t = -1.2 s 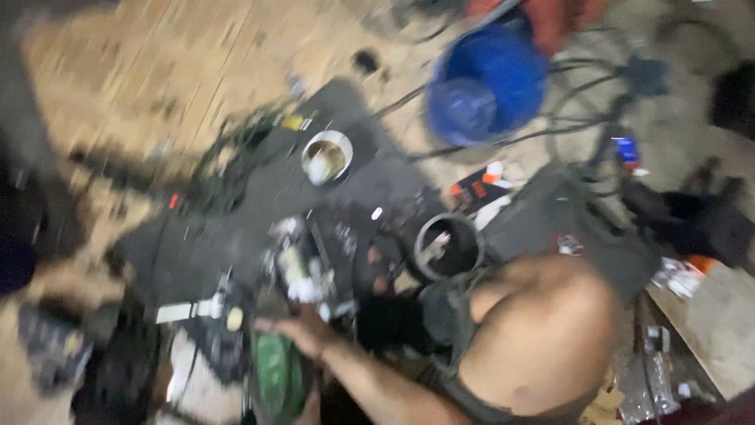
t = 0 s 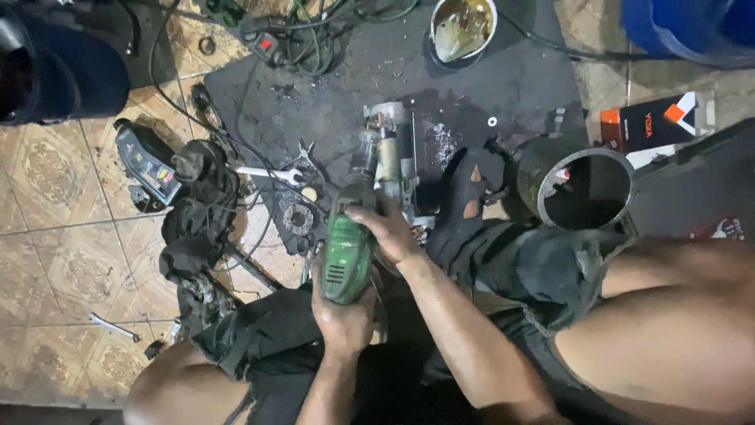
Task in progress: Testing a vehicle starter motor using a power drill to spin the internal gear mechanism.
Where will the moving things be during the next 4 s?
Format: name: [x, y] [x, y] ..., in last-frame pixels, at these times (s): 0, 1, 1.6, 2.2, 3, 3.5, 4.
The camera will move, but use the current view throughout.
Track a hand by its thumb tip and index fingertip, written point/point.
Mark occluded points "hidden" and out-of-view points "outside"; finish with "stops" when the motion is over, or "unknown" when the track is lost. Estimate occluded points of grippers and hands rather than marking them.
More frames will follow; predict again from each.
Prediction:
green power drill: [349, 242] [344, 251] [347, 253] stops
left hand: [371, 286]/[335, 248] [363, 297]/[332, 257] [363, 299]/[335, 261] [366, 309]/[331, 266] [368, 307]/[337, 263] [367, 309]/[339, 268] [370, 307]/[333, 263]
right hand: [351, 215]/[344, 203] [345, 222]/[342, 209] [347, 225]/[345, 209] [345, 231]/[346, 211] [337, 221]/[345, 207] [326, 225]/[338, 208] [336, 224]/[344, 214]

